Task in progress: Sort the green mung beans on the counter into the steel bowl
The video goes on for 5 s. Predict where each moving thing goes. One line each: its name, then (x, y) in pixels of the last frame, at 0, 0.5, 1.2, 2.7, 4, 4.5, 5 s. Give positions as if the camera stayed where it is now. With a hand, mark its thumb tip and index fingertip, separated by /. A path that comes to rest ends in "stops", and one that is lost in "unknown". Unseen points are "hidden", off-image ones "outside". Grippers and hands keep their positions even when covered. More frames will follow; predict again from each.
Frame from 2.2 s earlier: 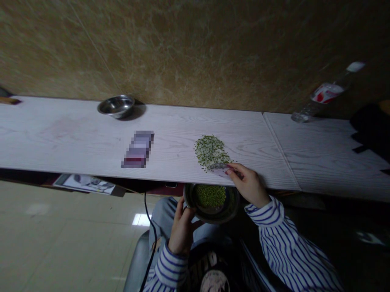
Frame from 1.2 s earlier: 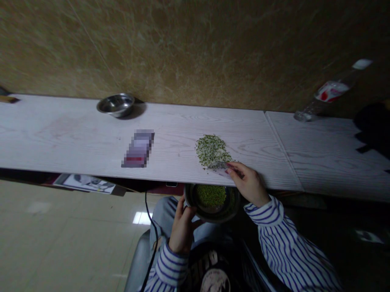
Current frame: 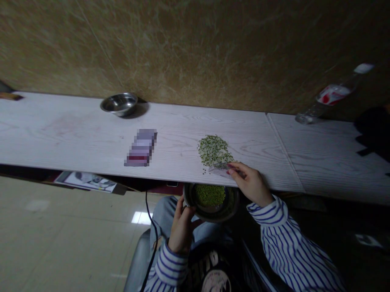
steel bowl with mung beans: (211, 201) (207, 198) (204, 202) (207, 212) (209, 209) stops
clear plastic scraper: (221, 169) (217, 166) (212, 174) (240, 168) (238, 154) (234, 144) (215, 131)
left hand: (194, 206)/(188, 192) (191, 205)/(186, 191) (188, 209)/(181, 195) (188, 215)/(183, 201) (191, 210)/(185, 199) (191, 209)/(186, 198) (188, 209)/(182, 199)
right hand: (230, 170)/(225, 165) (226, 168)/(221, 162) (223, 175)/(217, 169) (248, 170)/(246, 164) (245, 156)/(244, 152) (237, 143)/(237, 140) (217, 130)/(217, 128)

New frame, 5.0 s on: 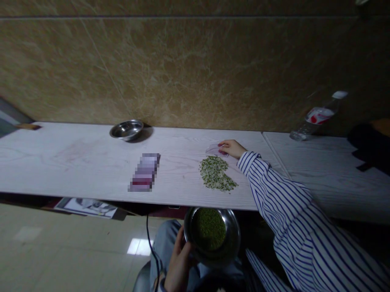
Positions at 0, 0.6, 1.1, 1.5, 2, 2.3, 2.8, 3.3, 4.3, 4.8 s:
clear plastic scraper: (215, 150) (214, 157) (214, 165) (215, 168) (217, 167) (216, 171) (216, 174) (221, 178) (225, 182) (229, 183)
left hand: (192, 236)/(185, 223) (192, 235)/(186, 223) (194, 238)/(188, 223) (196, 237)/(190, 223) (197, 240)/(191, 224) stops
right hand: (217, 150)/(217, 147) (216, 157)/(214, 155) (220, 164)/(215, 162) (222, 169)/(216, 167) (225, 167)/(219, 165) (224, 172)/(218, 168) (225, 176)/(218, 172) (229, 178)/(222, 173) (234, 183)/(228, 178) (237, 186)/(230, 181)

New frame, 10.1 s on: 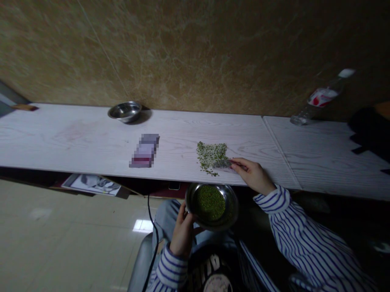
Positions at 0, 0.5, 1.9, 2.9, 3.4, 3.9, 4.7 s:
clear plastic scraper: (224, 164) (222, 165) (218, 166) (212, 169) (210, 176) (220, 167) (220, 165)
right hand: (232, 166)/(228, 161) (231, 167)/(226, 163) (226, 168)/(222, 162) (220, 168)/(215, 163) (219, 175)/(213, 171) (228, 168)/(224, 163) (228, 166)/(224, 160)

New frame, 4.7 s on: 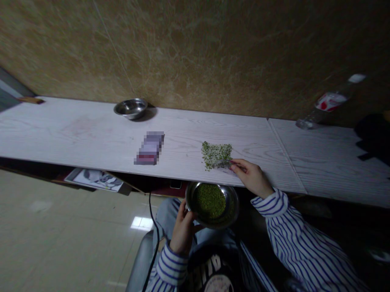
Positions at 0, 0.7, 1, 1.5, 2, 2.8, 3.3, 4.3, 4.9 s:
clear plastic scraper: (224, 165) (222, 166) (222, 166) (220, 167) (220, 166) (218, 164) (214, 165) (212, 165) (214, 160)
right hand: (232, 167)/(228, 161) (230, 168)/(226, 162) (230, 168)/(225, 163) (228, 169)/(224, 163) (227, 167)/(223, 162) (225, 165)/(221, 160) (222, 166)/(217, 161) (216, 168)/(214, 163) (220, 162)/(217, 158)

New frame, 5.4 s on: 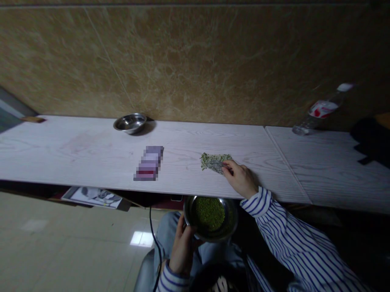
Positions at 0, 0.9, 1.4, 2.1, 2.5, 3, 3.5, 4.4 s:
clear plastic scraper: (217, 165) (214, 170) (212, 175) (236, 181) (233, 184) (235, 184) (229, 183) (224, 183)
right hand: (224, 168)/(220, 164) (223, 171)/(220, 169) (221, 178)/(217, 176) (246, 184)/(242, 180) (244, 188)/(240, 184) (245, 188)/(241, 184) (239, 186)/(235, 182) (234, 186)/(230, 182)

